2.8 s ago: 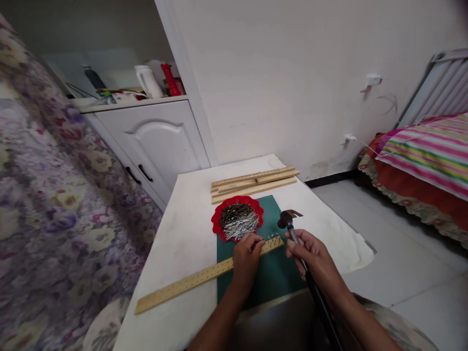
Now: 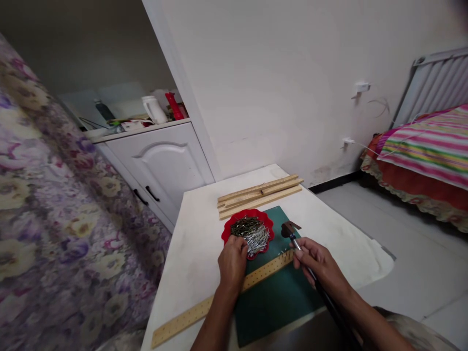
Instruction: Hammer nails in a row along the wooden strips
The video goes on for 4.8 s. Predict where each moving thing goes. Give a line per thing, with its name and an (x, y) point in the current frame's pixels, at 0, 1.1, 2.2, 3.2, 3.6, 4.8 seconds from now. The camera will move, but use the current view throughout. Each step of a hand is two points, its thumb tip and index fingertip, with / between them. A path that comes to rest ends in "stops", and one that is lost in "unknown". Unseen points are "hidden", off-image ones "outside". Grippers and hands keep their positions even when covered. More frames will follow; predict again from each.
claw hammer with black handle: (309, 269) (316, 277) (323, 276) (322, 295) (317, 299) (312, 279)
silver nail: hidden (293, 258) (278, 259) (282, 260) (279, 261) hidden
left hand: (245, 247)/(247, 248) (293, 264)/(295, 259) (277, 259)/(279, 264) (280, 260)/(285, 264) (278, 262)/(284, 267) (247, 241)/(249, 243)
right hand: (295, 248)/(293, 249) (293, 259)/(296, 251) (305, 249)/(304, 248) (303, 270)/(301, 276) (296, 275)/(295, 283) (297, 261)/(298, 271)

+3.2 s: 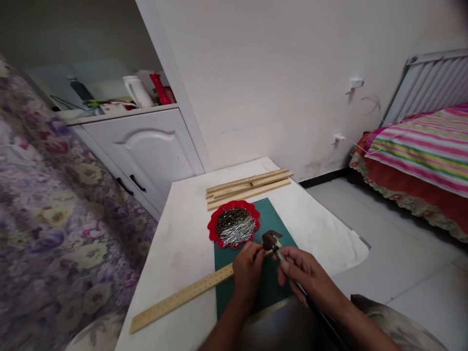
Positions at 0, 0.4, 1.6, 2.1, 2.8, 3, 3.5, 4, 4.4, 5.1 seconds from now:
claw hammer with black handle: (296, 283) (292, 287) (289, 267) (288, 269) (288, 271) (287, 270) (287, 270) (293, 272) stops
silver nail: hidden hidden hidden hidden hidden hidden (232, 236) (269, 257) (272, 261) (262, 255)
left hand: (262, 250)/(267, 254) (261, 252)/(265, 257) (231, 233)/(233, 235) (231, 234)/(233, 236) (234, 234)/(234, 238) (234, 238)/(235, 240) (234, 234)/(238, 237) (268, 259)/(276, 262) (269, 264)/(277, 261) (261, 258)/(262, 261)
right hand: (280, 259)/(279, 265) (274, 265)/(273, 271) (277, 251)/(277, 260) (276, 253)/(277, 264) (274, 253)/(278, 266) (274, 253)/(278, 267) (273, 254)/(277, 265) (272, 254)/(276, 248) (274, 255)/(278, 247) (276, 249)/(278, 249)

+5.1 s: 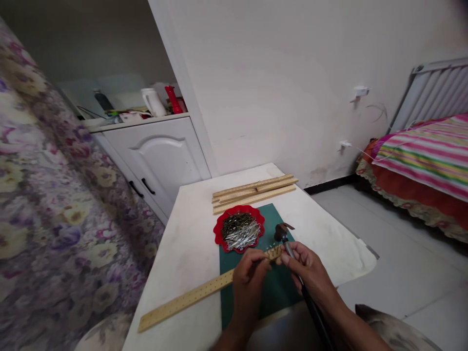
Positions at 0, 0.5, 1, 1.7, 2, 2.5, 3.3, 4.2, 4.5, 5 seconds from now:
claw hammer with black handle: (300, 277) (301, 275) (298, 276) (286, 283) (286, 283) (291, 278) stops
silver nail: hidden hidden hidden hidden hidden hidden hidden hidden (236, 236) (261, 258)
left hand: (266, 261)/(268, 265) (260, 253)/(263, 257) (261, 254)/(265, 257) (260, 256)/(263, 262) (259, 257)/(263, 261) (245, 251)/(250, 250) (236, 244)/(238, 246) (236, 244)/(238, 247) (235, 241)/(237, 243) (258, 249)/(255, 249)
right hand: (282, 253)/(284, 253) (284, 252)/(286, 254) (283, 253)/(284, 256) (269, 264)/(271, 269) (269, 267)/(271, 271) (276, 260)/(279, 270) (275, 261)/(278, 268) (275, 261)/(277, 267) (276, 261)/(277, 265) (271, 264)/(273, 260)

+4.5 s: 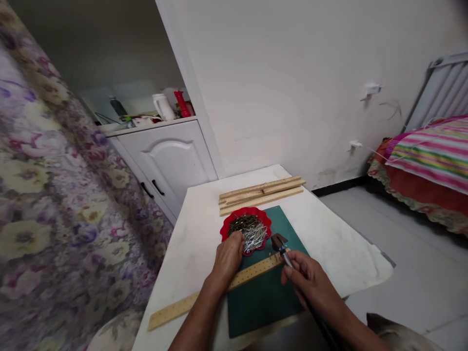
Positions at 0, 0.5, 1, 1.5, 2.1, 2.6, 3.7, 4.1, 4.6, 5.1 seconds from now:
claw hammer with black handle: (299, 283) (299, 285) (303, 285) (306, 281) (306, 280) (304, 285) (298, 294) (311, 274) (308, 270) (304, 269)
wooden strip marked with dots: (222, 288) (222, 288) (222, 288) (222, 288) (222, 288) (222, 288) (222, 288) (225, 285) (238, 278) (237, 277)
silver nail: (243, 237) (268, 261) (280, 274) (268, 263) (270, 257) (271, 258) (270, 261) (271, 258) hidden hidden
left hand: (242, 243)/(244, 244) (265, 251)/(262, 251) (276, 275)/(272, 277) (268, 267)/(269, 269) (270, 258)/(271, 262) (271, 260)/(273, 265) (268, 264)/(271, 270) (258, 274)/(265, 266) (269, 261)/(275, 256) (249, 245)/(251, 247)
right hand: (283, 264)/(284, 269) (278, 268)/(281, 263) (284, 267)/(287, 265) (289, 262)/(288, 259) (290, 261)/(290, 260) (287, 268)/(288, 269) (283, 281)/(285, 285) (296, 256)/(298, 262) (295, 252)/(295, 254) (289, 252)/(288, 254)

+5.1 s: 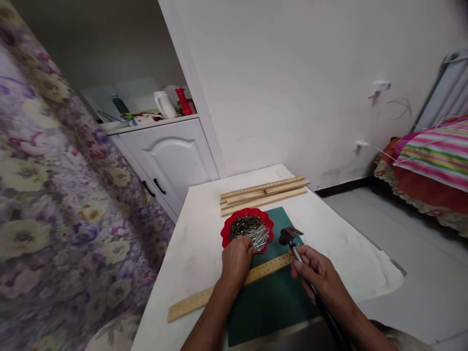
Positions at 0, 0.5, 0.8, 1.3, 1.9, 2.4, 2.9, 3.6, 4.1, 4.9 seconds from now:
claw hammer with black handle: (309, 278) (306, 283) (306, 290) (313, 291) (322, 283) (321, 283) (313, 293) (309, 296) (318, 287) (313, 281)
silver nail: hidden (252, 245) (283, 268) (286, 271) (280, 256) (280, 256) (280, 255) (280, 257) hidden hidden
left hand: (251, 248)/(253, 250) (251, 245)/(256, 247) (281, 275)/(289, 280) (283, 275)/(283, 277) (279, 253)/(282, 259) (279, 254)/(283, 258) (279, 256)/(283, 259) (277, 256)/(283, 260) (280, 261)/(285, 261) (248, 235)/(250, 237)
right hand: (293, 258)/(292, 260) (288, 263)/(288, 262) (284, 268)/(288, 263) (292, 269)/(295, 263) (304, 257)/(305, 257) (304, 260)/(305, 259) (293, 269)/(294, 273) (291, 274)/(291, 277) (304, 261)/(304, 269) (298, 259)/(296, 265)

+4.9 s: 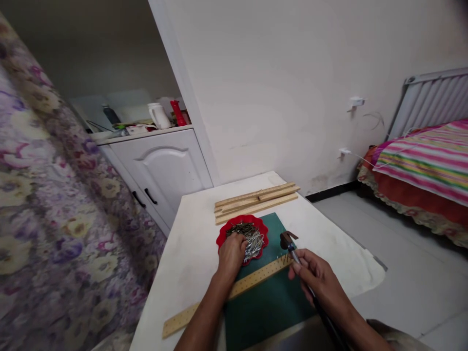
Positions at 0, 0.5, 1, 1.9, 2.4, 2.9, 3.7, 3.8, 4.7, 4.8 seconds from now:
claw hammer with black handle: (306, 280) (307, 282) (308, 287) (307, 293) (317, 283) (317, 284) (309, 296) (309, 297) (313, 285) (311, 284)
silver nail: hidden hidden (260, 247) (286, 276) (279, 262) (278, 262) (278, 264) (278, 263) hidden hidden
left hand: (244, 242)/(246, 244) (246, 241)/(248, 246) (260, 246)/(260, 249) (281, 280)/(286, 286) (280, 263)/(281, 266) (279, 262)/(281, 265) (278, 265)/(282, 270) (278, 265)/(281, 271) (251, 261)/(255, 261) (246, 252)/(250, 253)
right hand: (292, 261)/(291, 267) (291, 262)/(295, 273) (288, 265)/(290, 265) (288, 275)/(288, 271) (301, 260)/(303, 261) (302, 262)/(303, 262) (292, 281)/(292, 280) (292, 283)/(291, 281) (298, 265)/(300, 268) (296, 265)/(297, 268)

